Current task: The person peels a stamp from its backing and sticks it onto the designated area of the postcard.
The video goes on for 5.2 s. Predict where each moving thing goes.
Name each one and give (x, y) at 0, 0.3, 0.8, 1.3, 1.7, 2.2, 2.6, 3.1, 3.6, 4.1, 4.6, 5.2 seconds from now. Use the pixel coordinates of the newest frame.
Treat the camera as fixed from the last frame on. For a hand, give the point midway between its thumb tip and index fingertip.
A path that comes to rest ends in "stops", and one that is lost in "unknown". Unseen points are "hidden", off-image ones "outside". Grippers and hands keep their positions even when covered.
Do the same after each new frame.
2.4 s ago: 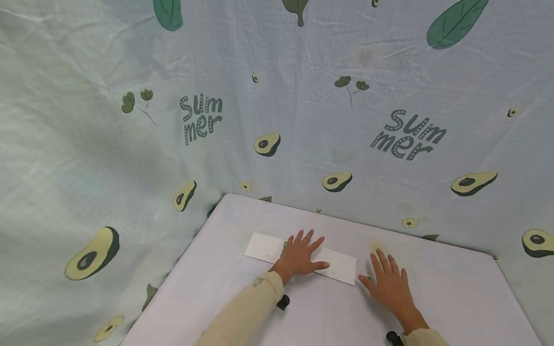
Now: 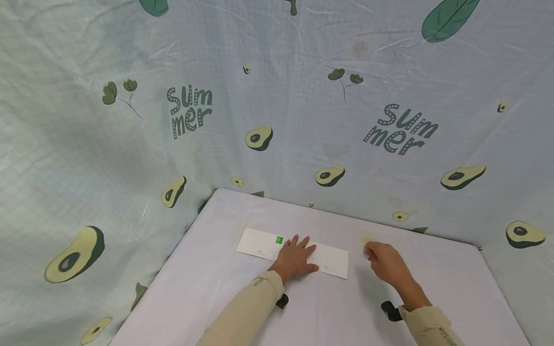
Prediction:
small green stamp: hidden (364, 246) (358, 241) (349, 238) (350, 236) (350, 238) (348, 240) (341, 241) (338, 239) (337, 239) (337, 239) (337, 233)
right hand: (363, 255) (359, 248) (353, 241) (344, 236) (345, 232) (348, 236) (347, 236) (341, 242) (338, 244) (336, 244) (338, 243) (351, 240)

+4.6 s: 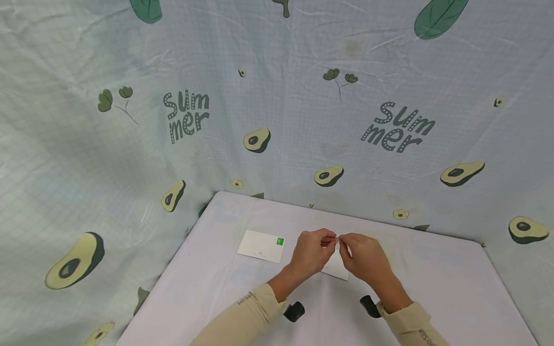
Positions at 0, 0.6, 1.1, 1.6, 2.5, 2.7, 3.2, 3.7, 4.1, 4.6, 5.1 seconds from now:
small green stamp: (337, 238) (337, 233) (334, 231) (330, 227) (330, 217) (330, 217) (336, 222) (344, 231) (342, 234) (341, 240) (341, 245)
clear stamp backing film: hidden (349, 236) (367, 249) (375, 262) (381, 279) (380, 282) hidden hidden hidden hidden hidden
left hand: (333, 239) (329, 235) (325, 233) (322, 231) (322, 222) (322, 222) (328, 227) (337, 235) stops
right hand: (337, 242) (350, 240) (367, 256) (374, 266) (383, 280) (384, 282) (372, 269) (348, 242) (341, 240) stops

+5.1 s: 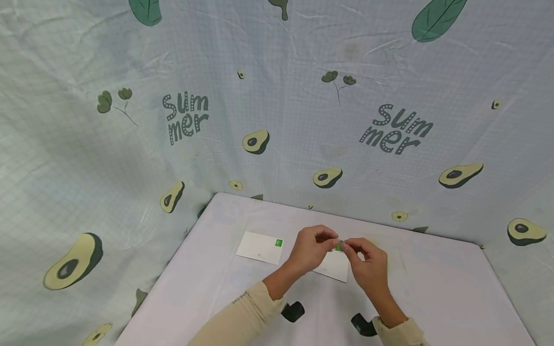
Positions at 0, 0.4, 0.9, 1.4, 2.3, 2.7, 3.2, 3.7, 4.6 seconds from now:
small green stamp: (339, 246) (338, 242) (340, 242) (341, 243) (343, 244) (344, 246) (347, 250) (345, 254) (344, 257)
left hand: (335, 240) (335, 242) (322, 245) (317, 255) (313, 257) unknown
right hand: (339, 245) (338, 242) (341, 239) (341, 241) (342, 242) (343, 245) (346, 250) (345, 253) (344, 257)

